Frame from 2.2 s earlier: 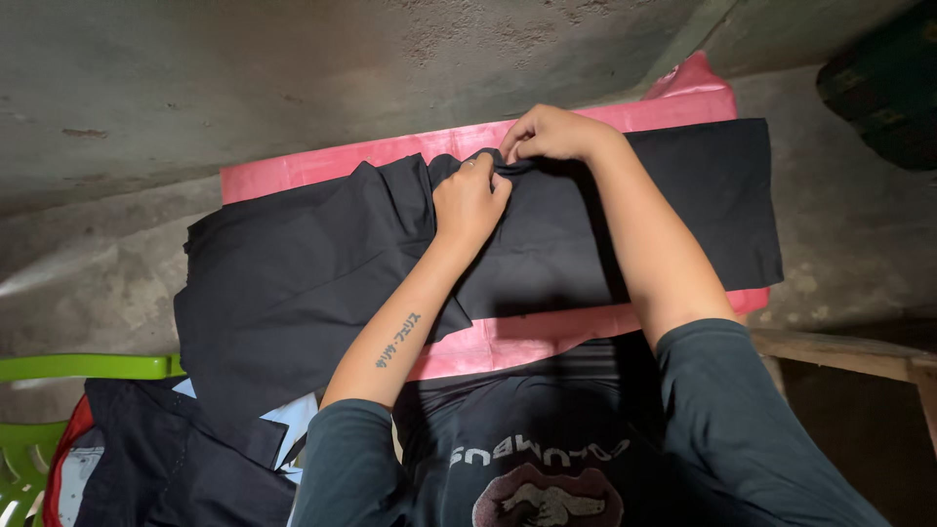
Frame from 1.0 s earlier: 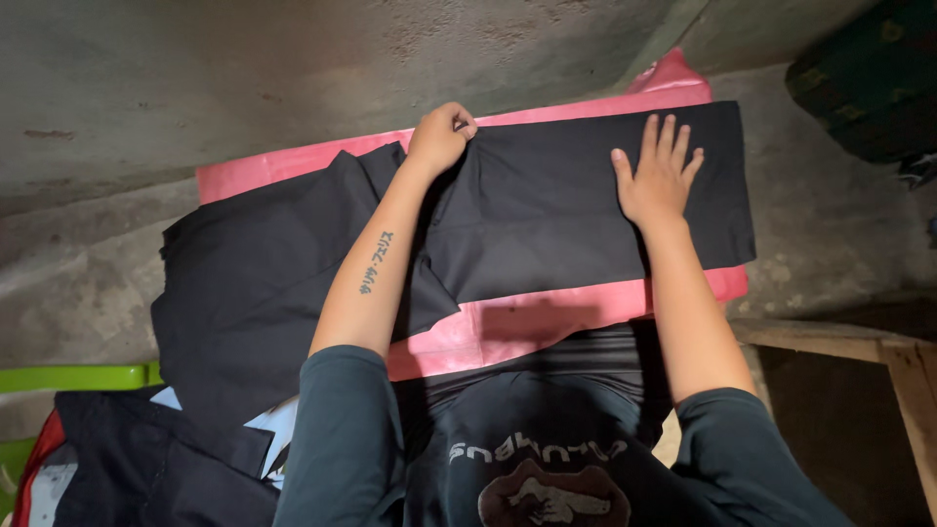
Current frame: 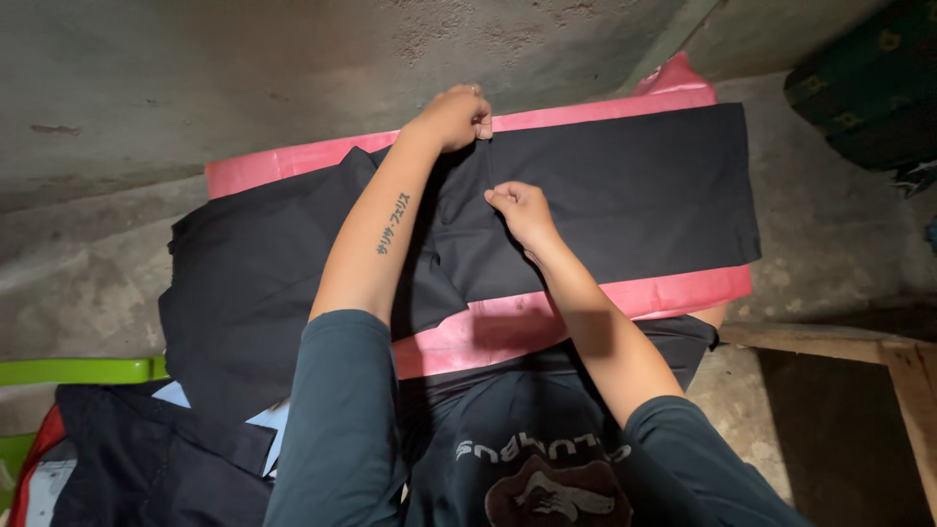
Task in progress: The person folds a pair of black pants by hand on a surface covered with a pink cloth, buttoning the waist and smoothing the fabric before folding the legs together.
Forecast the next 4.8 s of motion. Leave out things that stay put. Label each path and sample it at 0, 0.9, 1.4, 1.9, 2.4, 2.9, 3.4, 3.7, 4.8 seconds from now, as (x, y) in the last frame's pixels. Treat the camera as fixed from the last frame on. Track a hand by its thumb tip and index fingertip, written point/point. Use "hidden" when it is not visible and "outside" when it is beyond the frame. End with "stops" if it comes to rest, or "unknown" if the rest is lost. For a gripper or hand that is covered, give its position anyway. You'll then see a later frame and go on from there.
black cargo pants: (466, 234) (465, 233) (455, 221) (446, 231) (448, 218) (453, 213) (456, 213) (458, 210) (447, 242)
left hand: (480, 133)/(481, 130) (335, 192)/(337, 179) (436, 135)/(429, 134) (443, 144)/(452, 132) (449, 127)/(443, 129) (445, 151)/(441, 145) (444, 165)/(455, 154) (455, 159)/(445, 152) (441, 141)/(433, 140)
right hand: (488, 191)/(490, 194) (494, 258)/(498, 220) (463, 290)/(447, 243) (447, 212)/(459, 214) (459, 221)/(461, 225) (454, 226)/(462, 235) (454, 229)/(463, 236) (453, 230)/(464, 239) (443, 212)/(450, 192)

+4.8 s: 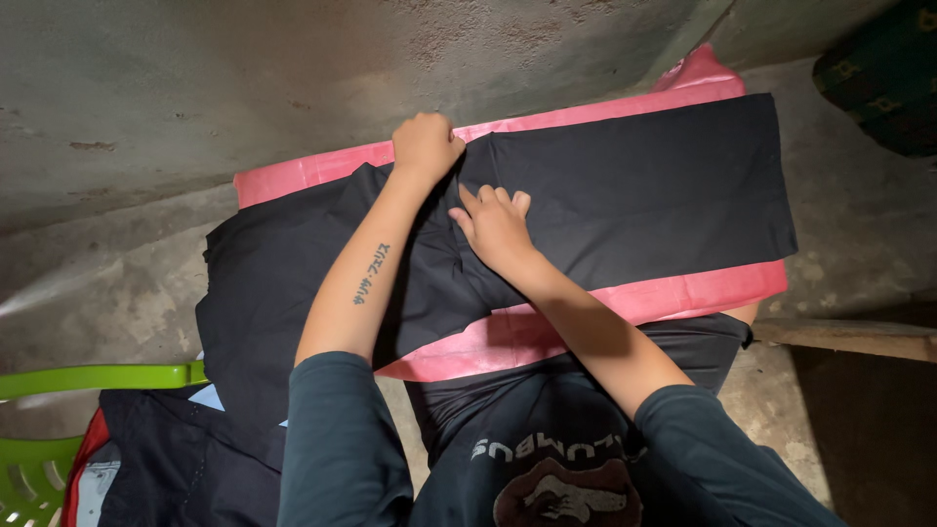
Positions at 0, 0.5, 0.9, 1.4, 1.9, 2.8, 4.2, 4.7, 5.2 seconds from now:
black cargo pants: (461, 242) (470, 234) (482, 226) (497, 222) (501, 221) (501, 224) (486, 209) (475, 224) (475, 224)
left hand: (453, 141)/(445, 140) (465, 130)/(461, 124) (468, 140)/(458, 134) (508, 123)/(495, 122) (501, 133)/(492, 122) (527, 263)/(483, 226) (539, 262)/(495, 223) (536, 258)/(506, 216) (525, 259)/(496, 219)
right hand: (456, 212)/(463, 192) (474, 221)/(484, 203) (502, 237)/(525, 188) (528, 261)/(553, 209) (530, 259)/(552, 210) (476, 144)/(485, 137) (512, 185)/(533, 141) (515, 195)/(526, 148) (697, 144)/(733, 106)

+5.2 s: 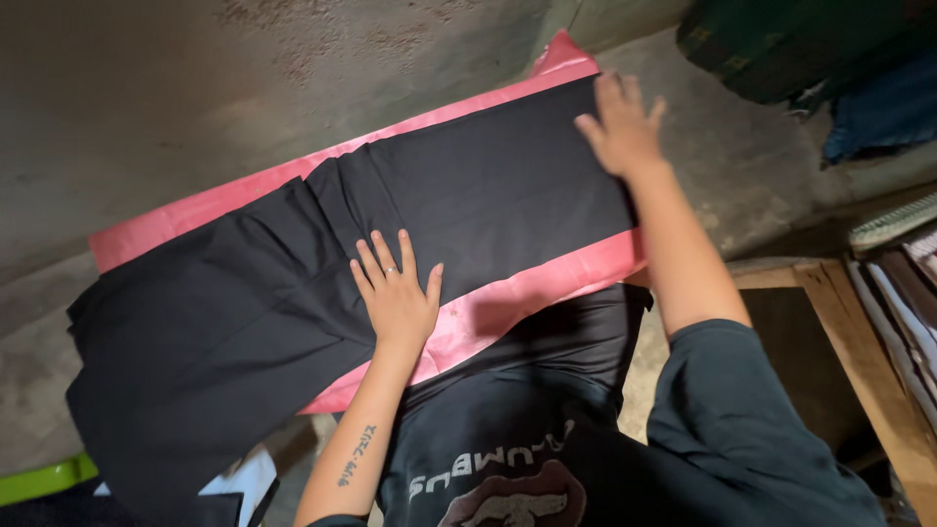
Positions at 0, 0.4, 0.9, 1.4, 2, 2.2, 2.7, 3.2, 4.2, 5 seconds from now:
black cargo pants: (381, 227) (381, 227) (381, 227) (381, 227) (327, 269) (322, 271) (342, 273) (361, 236) (371, 241) (373, 236)
left hand: (437, 267)/(400, 233) (440, 247)/(394, 206) (417, 188)/(383, 144) (409, 191)/(367, 147) (238, 284)/(212, 259) (210, 369)/(204, 365) (214, 243)/(206, 239) (256, 172)/(248, 180) (264, 199)/(240, 196) (215, 230)/(188, 220)
right hand: (581, 120)/(606, 78) (527, 195)/(547, 145) (468, 267)/(471, 215) (572, 207)/(602, 157) (579, 204)/(611, 160) (581, 206)/(612, 162) (406, 274)/(387, 244) (337, 314)/(313, 285) (340, 319)/(311, 272) (340, 312)/(308, 268)

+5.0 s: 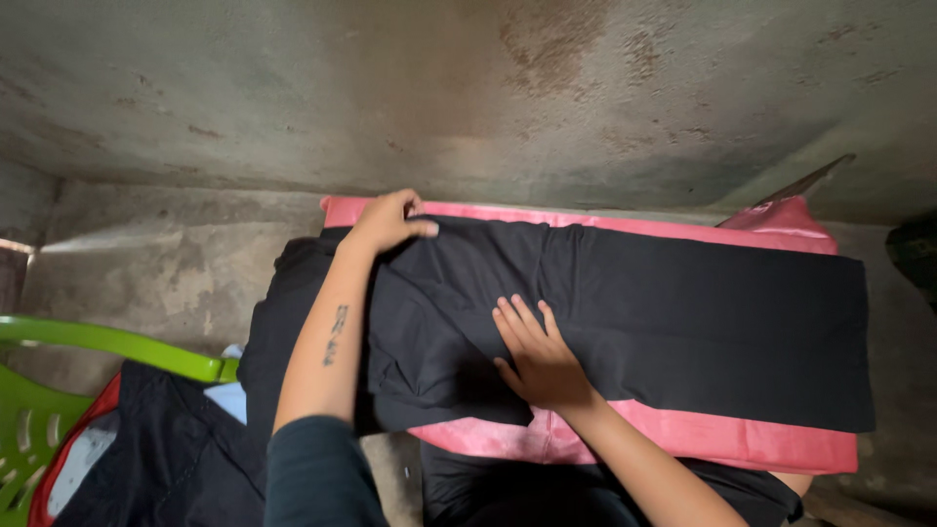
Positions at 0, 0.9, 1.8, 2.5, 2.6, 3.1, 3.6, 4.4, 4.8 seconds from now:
black cargo pants: (556, 310) (559, 289) (508, 306) (550, 298) (556, 302) (527, 286) (560, 320) (540, 305) (544, 311)
left hand: (429, 232)/(414, 214) (407, 286)/(391, 270) (374, 245)/(369, 246) (296, 233)/(277, 229) (256, 263)/(233, 266) (266, 310)/(250, 324) (405, 320)/(408, 302) (334, 298)/(303, 283) (328, 293)/(298, 276)
right hand: (498, 360)/(498, 311) (464, 273)/(458, 247) (383, 219)/(383, 207) (491, 360)/(492, 317) (539, 370)/(544, 337) (578, 390)/(583, 366) (598, 426)/(574, 389) (831, 402)/(844, 378) (824, 360)/(816, 347)

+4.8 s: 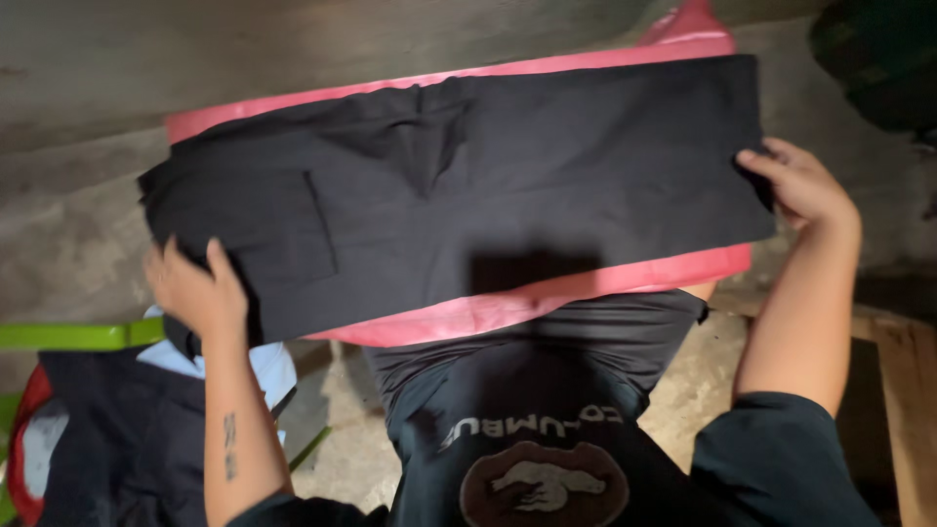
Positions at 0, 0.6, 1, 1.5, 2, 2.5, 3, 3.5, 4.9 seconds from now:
black cargo pants: (461, 193) (458, 190) (462, 190) (455, 203) (453, 183) (444, 201) (450, 173) (473, 184) (466, 195)
left hand: (214, 245)/(171, 238) (190, 151)/(183, 150) (265, 127)/(250, 110) (359, 118)/(347, 116) (369, 96)/(356, 90) (367, 106)/(364, 102) (274, 150)/(240, 122) (180, 264)/(200, 282) (151, 298)/(182, 306)
right hand: (743, 155)/(737, 144) (813, 135)/(812, 125) (762, 123)/(768, 140) (836, 163)/(847, 155) (753, 129)/(765, 131) (823, 129)/(835, 126) (774, 135)/(784, 133) (790, 119)/(799, 114) (781, 231)/(763, 236)

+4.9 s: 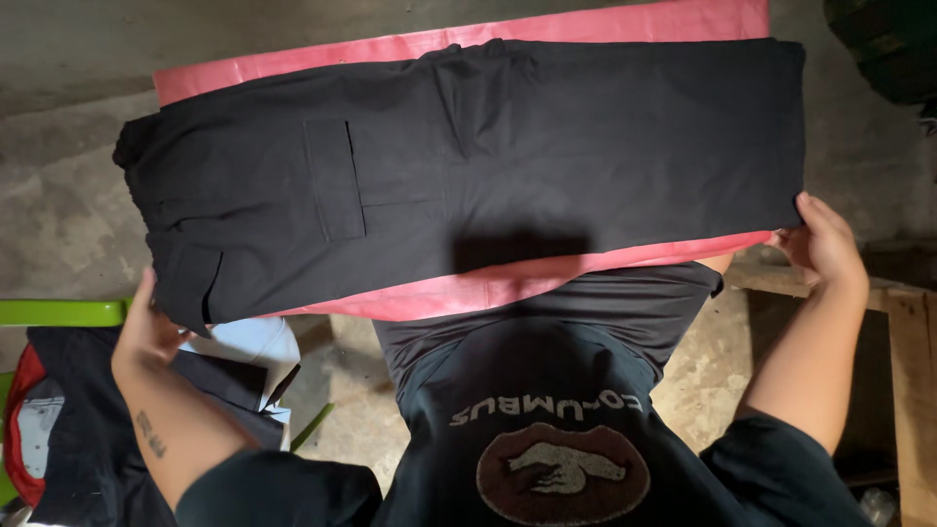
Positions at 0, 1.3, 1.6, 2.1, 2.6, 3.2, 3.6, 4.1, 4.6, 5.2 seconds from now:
black cargo pants: (476, 161) (471, 172) (479, 167) (489, 294) (494, 132) (469, 126) (479, 121) (476, 126) (488, 112) (492, 115)
left hand: (151, 272)/(183, 281) (165, 307)/(130, 297) (121, 269)/(84, 278) (53, 277)/(24, 264) (107, 86)/(33, 49) (133, 226)/(146, 223) (45, 192)/(30, 201) (436, 234)/(429, 203) (495, 197)/(493, 184) (500, 211)/(523, 182)
right hand: (801, 196)/(782, 201) (820, 225)/(829, 203) (863, 191)/(876, 174) outside (859, 6)/outside (811, 136)/(797, 142) (839, 85)/(839, 89) (659, 152)/(692, 119) (537, 217)/(545, 185) (528, 211)/(540, 206)

